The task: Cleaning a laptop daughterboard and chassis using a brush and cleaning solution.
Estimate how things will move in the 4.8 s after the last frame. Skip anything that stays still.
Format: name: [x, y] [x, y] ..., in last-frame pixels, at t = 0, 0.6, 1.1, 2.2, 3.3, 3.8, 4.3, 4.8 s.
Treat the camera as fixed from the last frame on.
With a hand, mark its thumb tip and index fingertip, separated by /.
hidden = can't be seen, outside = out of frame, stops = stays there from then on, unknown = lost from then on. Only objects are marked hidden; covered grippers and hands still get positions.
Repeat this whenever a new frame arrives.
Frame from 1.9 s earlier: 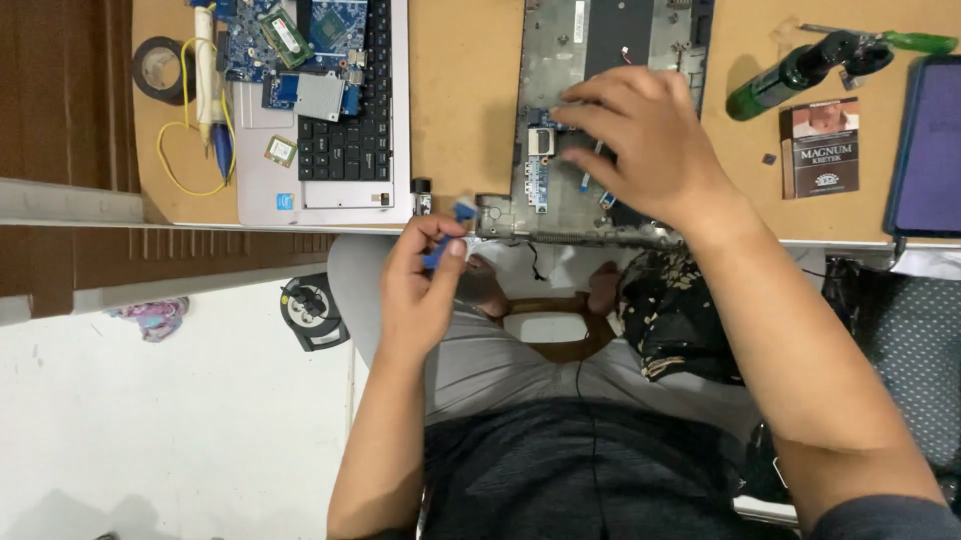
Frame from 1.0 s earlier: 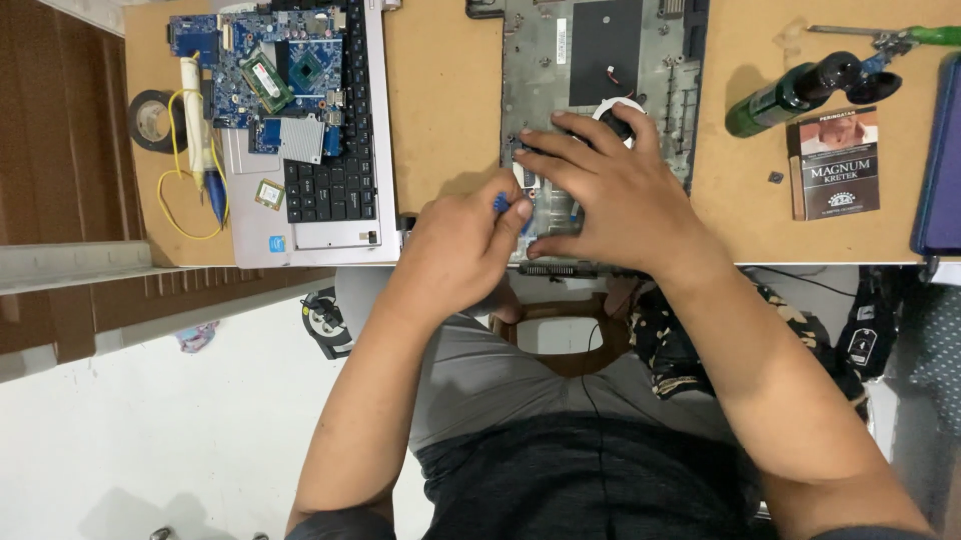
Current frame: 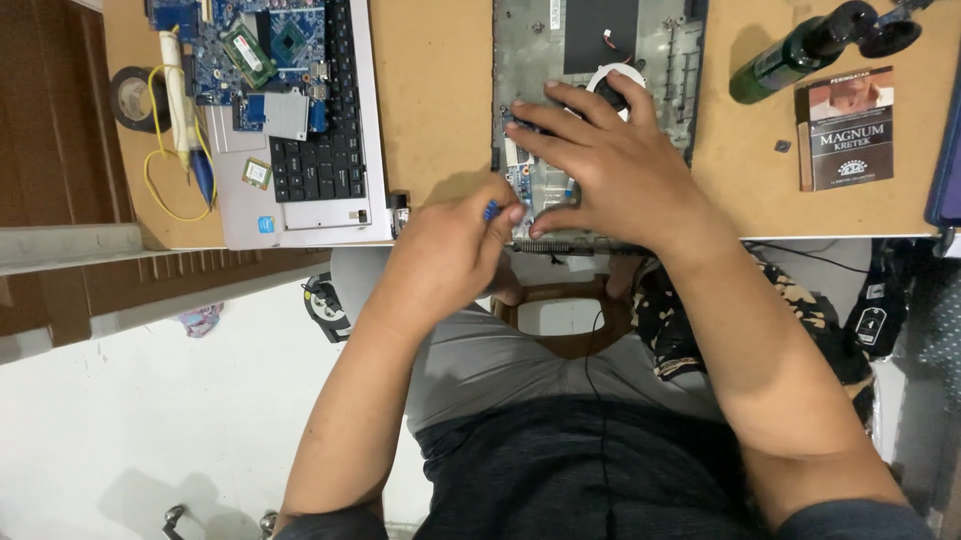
small blue cleaning brush: [495, 212] [476, 185] [496, 157] [459, 157] [476, 144] [476, 142] [480, 143] [486, 143]
left hand: [516, 209]/[505, 222] [482, 175]/[479, 192] [518, 164]/[503, 172] [465, 150]/[479, 158] [487, 133]/[495, 148] [485, 127]/[496, 142] [485, 132]/[502, 146] [496, 136]/[514, 144]
right hand: [540, 232]/[509, 127] [540, 234]/[514, 127] [533, 240]/[515, 134] [530, 196]/[521, 107] [538, 169]/[527, 128] [539, 165]/[529, 129] [537, 169]/[532, 138] [538, 173]/[534, 136]

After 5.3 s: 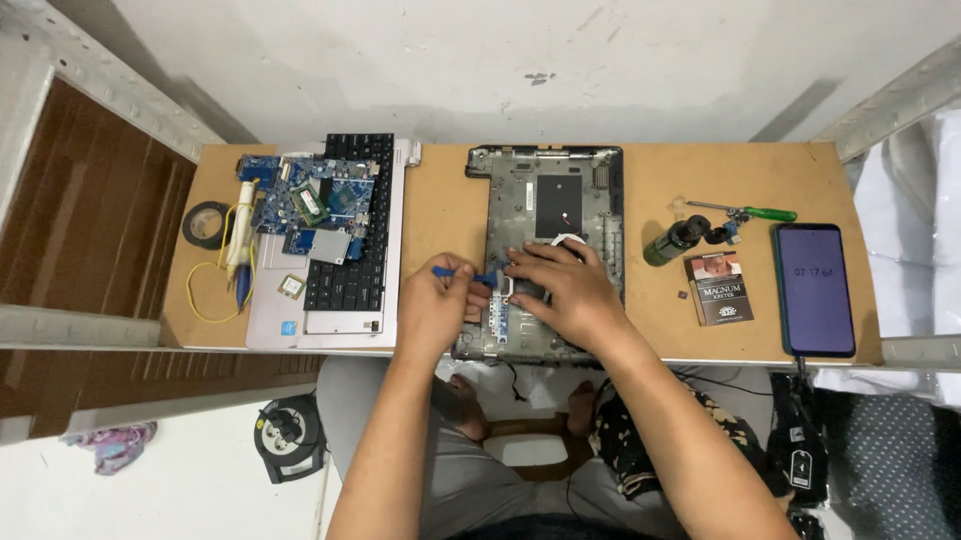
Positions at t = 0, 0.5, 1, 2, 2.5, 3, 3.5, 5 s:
small blue cleaning brush: [464, 276] [484, 308] [485, 305] [492, 312] [462, 316] [438, 349] [469, 354] [528, 345]
blue L-shaped laptop daughterboard: [502, 291] [502, 291] [502, 291] [502, 291] [502, 291] [504, 289] [559, 249] [531, 289]
left hand: [470, 269]/[481, 273] [496, 303]/[505, 291] [493, 307]/[497, 295] [497, 311]/[500, 300] [470, 313]/[474, 302] [445, 346]/[452, 332] [475, 355]/[478, 342] [535, 337]/[554, 329]
right hand: [515, 301]/[509, 275] [515, 298]/[508, 274] [516, 298]/[509, 273] [515, 298]/[509, 277] [522, 296]/[516, 257] [533, 284]/[533, 267] [591, 278]/[581, 257] [573, 337]/[560, 295]

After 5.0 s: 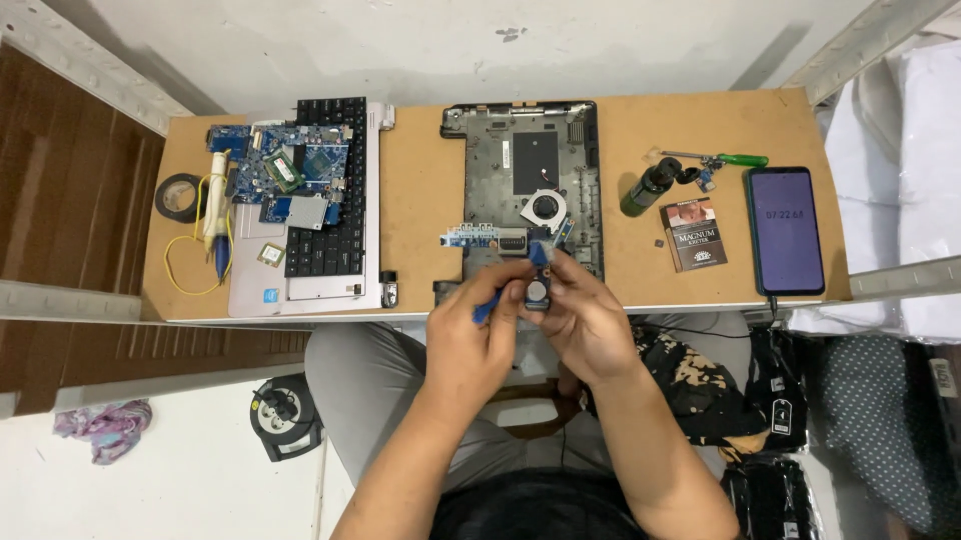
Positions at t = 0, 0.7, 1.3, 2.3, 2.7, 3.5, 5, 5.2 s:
small blue cleaning brush: [506, 287] [512, 310] [490, 316] [506, 292] [518, 298] [512, 287] [510, 306] [512, 305]
blue L-shaped laptop daughterboard: [510, 241] [514, 236] [538, 230] [552, 233] [548, 232] [540, 227] [567, 224] [562, 224]
left hand: [512, 278]/[531, 271] [523, 302]/[536, 302] [497, 306]/[511, 310] [518, 282]/[515, 288] [534, 294]/[532, 294] [528, 283]/[524, 286] [520, 301]/[523, 305] [520, 298]/[524, 304]
right hand: [554, 286]/[539, 247] [533, 301]/[532, 238] [554, 264]/[544, 243] [553, 268]/[559, 237] [546, 266]/[549, 235] [541, 265]/[545, 233] [568, 259]/[573, 236] [564, 258]/[566, 234]

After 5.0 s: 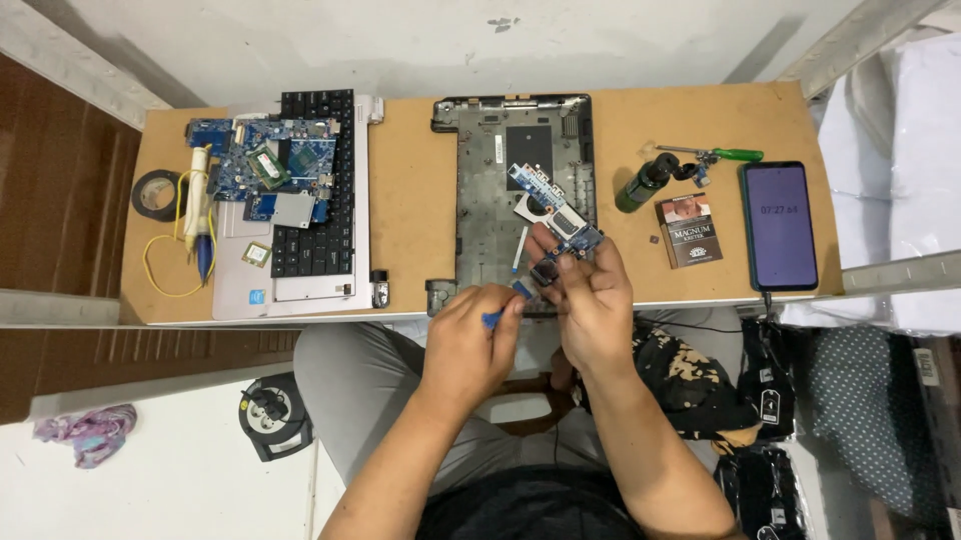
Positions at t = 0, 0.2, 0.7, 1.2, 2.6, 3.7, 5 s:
small blue cleaning brush: [506, 305] [508, 304] [517, 284] [496, 291] [464, 262] [446, 237] [389, 232]
blue L-shaped laptop daughterboard: [563, 220] [559, 220] [517, 235] [517, 236] [522, 241] [523, 244] [548, 231]
left hand: [517, 300]/[519, 303] [516, 297]/[520, 302] [526, 288]/[530, 278] [508, 283]/[516, 281] [467, 253]/[486, 250] [447, 229]/[473, 231] [394, 232]/[409, 219]
right hand: [564, 255]/[569, 232] [561, 256]/[562, 230] [535, 276]/[529, 253] [528, 277]/[517, 247] [552, 291]/[542, 271] [540, 277]/[524, 247] [562, 243]/[556, 225]

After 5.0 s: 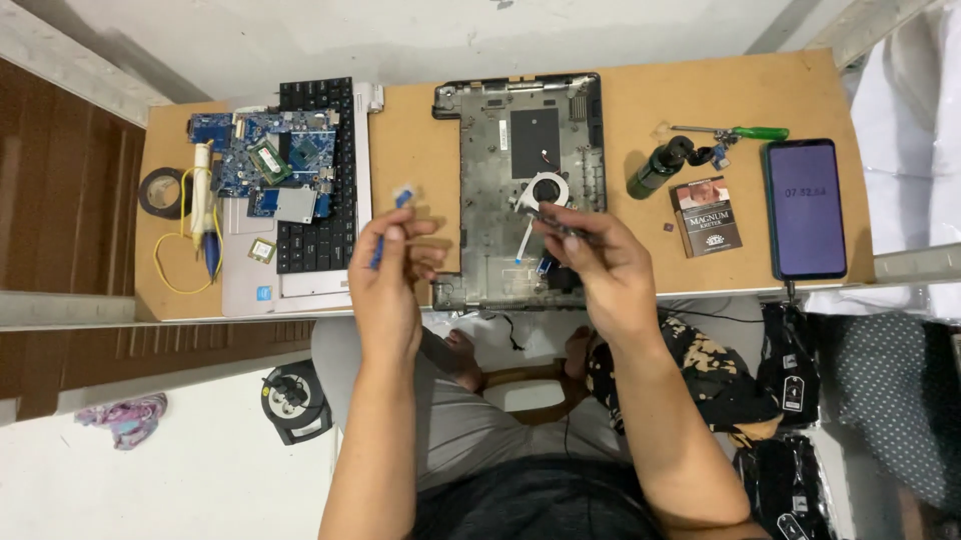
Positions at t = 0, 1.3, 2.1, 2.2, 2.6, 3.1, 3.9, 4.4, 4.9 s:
small blue cleaning brush: [389, 228] [523, 314] [549, 314] [550, 315] [552, 312] [565, 305] [581, 307] [577, 309] [571, 316]
blue L-shaped laptop daughterboard: [553, 224] [538, 258] [528, 265] [528, 266] [534, 261] [542, 262] [546, 266] [546, 270] [547, 277]
left hand: [394, 227]/[409, 214] [528, 316]/[552, 293] [560, 315]/[574, 306] [562, 316]/[579, 306] [565, 309]/[585, 300] [561, 340]/[572, 299] [582, 344]/[595, 310] [578, 343]/[587, 308] [577, 349]/[582, 315]
right hand: [567, 236]/[561, 216] [633, 251]/[545, 206] [608, 255]/[537, 211] [611, 255]/[538, 211] [607, 257]/[547, 206] [612, 254]/[553, 208] [622, 259]/[557, 213] [635, 263]/[562, 215] [638, 267]/[567, 219]

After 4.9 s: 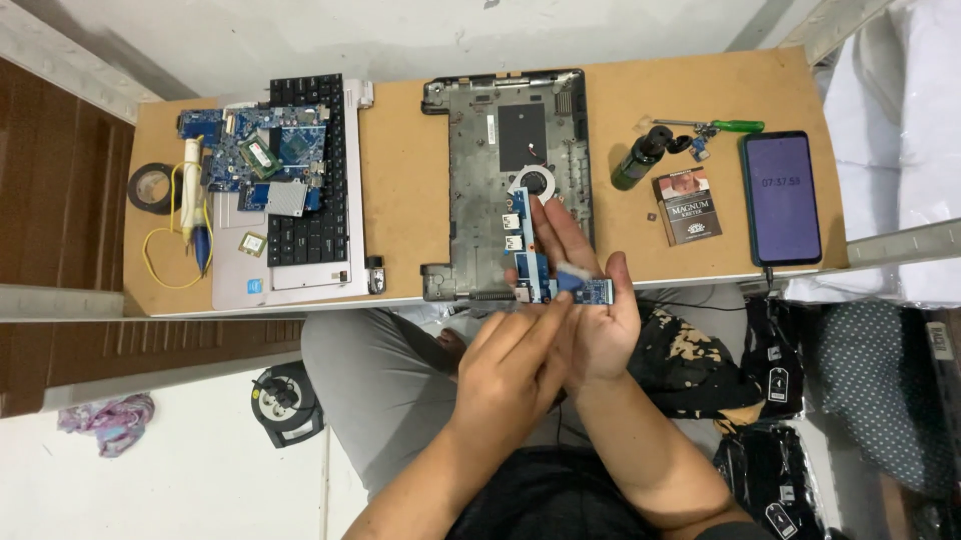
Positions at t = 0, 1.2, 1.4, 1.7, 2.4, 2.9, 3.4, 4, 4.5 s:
small blue cleaning brush: [556, 299] [532, 296] [528, 294] [529, 295] [496, 287] [490, 283] [498, 279] [467, 233] [463, 234]
blue L-shaped laptop daughterboard: [532, 264] [545, 256] [545, 255] [540, 253] [566, 271] [560, 267] [561, 268] [564, 259] [543, 264]
left hand: [562, 331]/[565, 297] [524, 329]/[541, 293] [523, 313]/[538, 286] [525, 313]/[542, 280] [495, 292]/[518, 271] [486, 285]/[508, 263] [496, 290]/[503, 253] [462, 240]/[473, 208] [453, 272]/[450, 238]
right hand: [619, 251]/[549, 207] [632, 257]/[565, 205] [636, 261]/[572, 199] [630, 262]/[562, 208] [555, 274]/[576, 199] [552, 274]/[570, 198] [554, 274]/[570, 198] [560, 269]/[587, 188] [551, 252]/[553, 231]

